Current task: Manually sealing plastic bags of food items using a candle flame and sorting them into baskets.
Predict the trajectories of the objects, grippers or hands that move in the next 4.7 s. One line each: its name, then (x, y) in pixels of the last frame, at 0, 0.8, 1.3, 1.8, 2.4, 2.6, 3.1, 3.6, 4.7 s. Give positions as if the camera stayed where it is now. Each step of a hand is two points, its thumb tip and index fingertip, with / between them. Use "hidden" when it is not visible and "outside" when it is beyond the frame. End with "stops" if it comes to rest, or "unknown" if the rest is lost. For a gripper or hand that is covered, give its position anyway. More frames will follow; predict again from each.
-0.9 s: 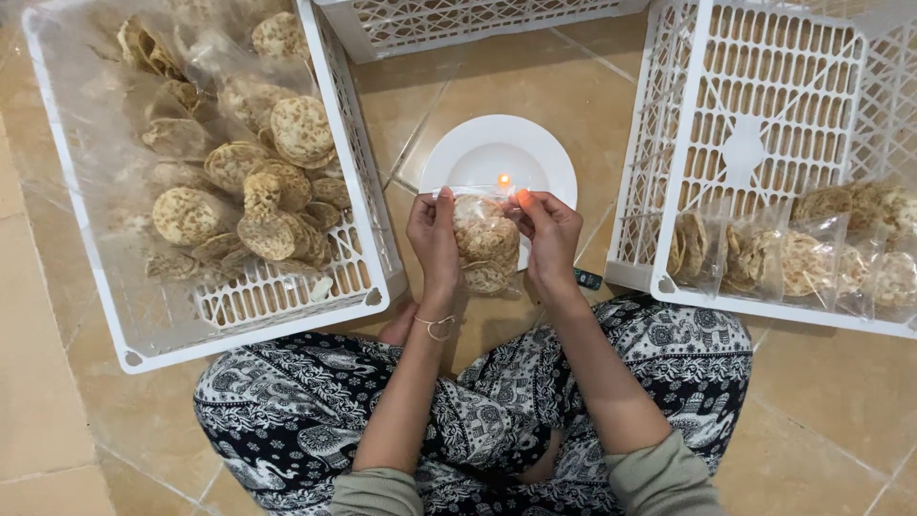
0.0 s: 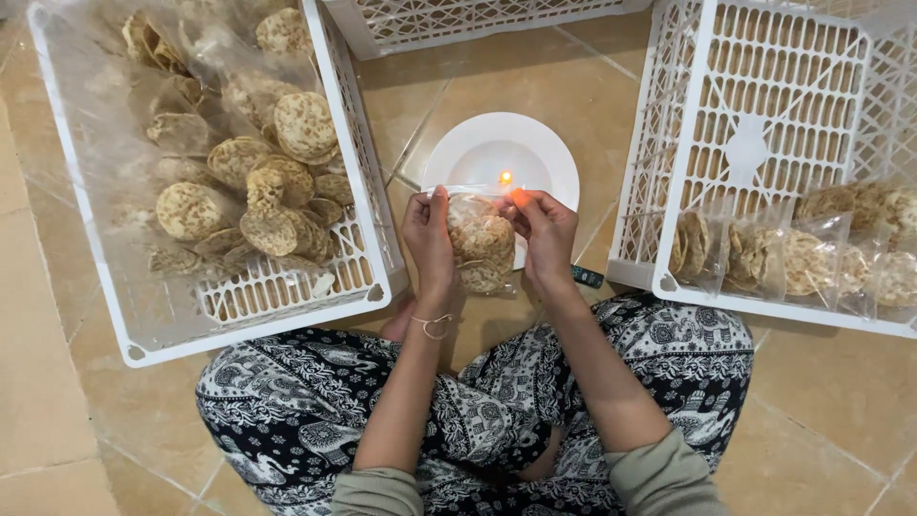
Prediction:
clear plastic bag of round crackers: (480, 239) (481, 256) (483, 269) (484, 272) (487, 278) (487, 279) (489, 280) (483, 276) (464, 284)
left hand: (438, 188)/(442, 205) (437, 223)/(441, 233) (441, 237)/(445, 248) (450, 240)/(452, 252) (459, 247)/(463, 256) (460, 245)/(464, 254) (466, 247)/(471, 259) (457, 247)/(462, 257) (449, 252)/(450, 259)
right hand: (516, 194)/(510, 198) (533, 228)/(521, 210) (543, 239)/(534, 214) (523, 241)/(516, 239) (543, 238)/(530, 222) (517, 250)/(515, 246) (516, 245)/(512, 246) (504, 251)/(506, 244) (486, 271)/(479, 254)

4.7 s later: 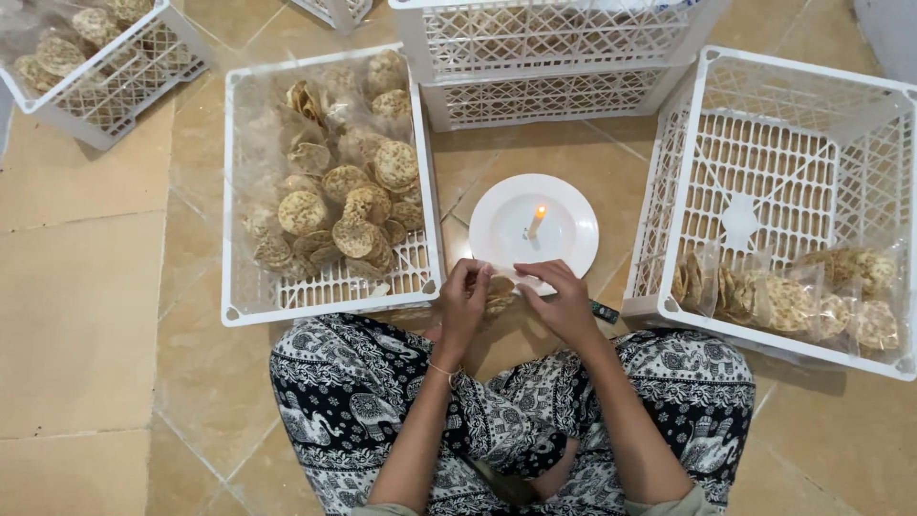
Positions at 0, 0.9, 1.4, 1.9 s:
right hand: (518, 283)/(514, 266) (512, 290)/(510, 284) (523, 286)/(523, 282) (535, 285)/(535, 279)

